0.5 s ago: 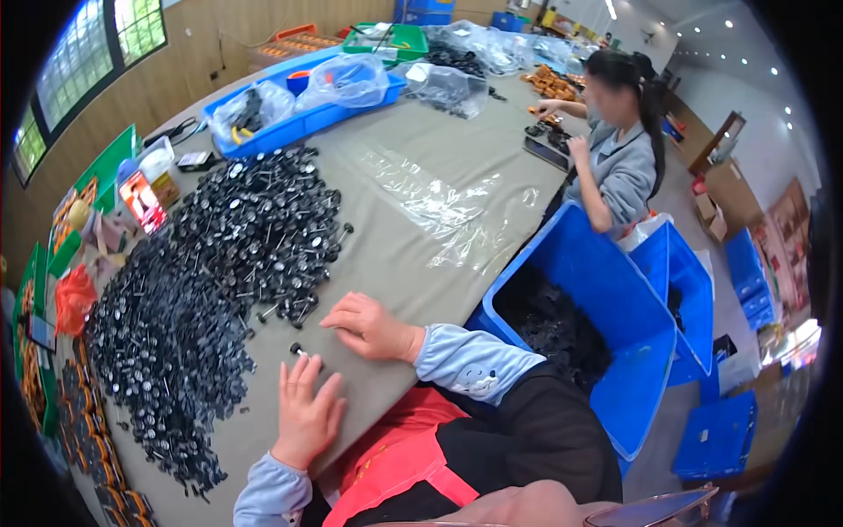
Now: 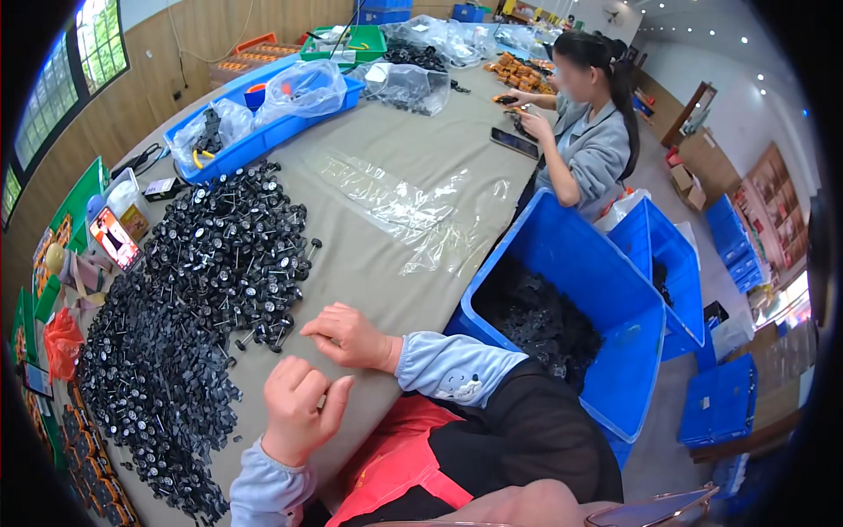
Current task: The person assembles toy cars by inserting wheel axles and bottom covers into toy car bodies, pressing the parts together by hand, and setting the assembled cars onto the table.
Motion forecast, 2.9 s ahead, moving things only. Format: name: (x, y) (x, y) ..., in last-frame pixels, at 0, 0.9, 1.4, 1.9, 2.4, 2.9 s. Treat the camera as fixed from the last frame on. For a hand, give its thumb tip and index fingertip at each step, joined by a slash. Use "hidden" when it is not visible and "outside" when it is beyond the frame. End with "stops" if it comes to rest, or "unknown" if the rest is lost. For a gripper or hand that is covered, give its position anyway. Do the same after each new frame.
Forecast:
left hand: (348, 384)/(332, 393) (398, 392)/(375, 400) (400, 394)/(379, 398) (398, 396)/(380, 395) (399, 395)/(380, 395) (386, 382)/(385, 379)

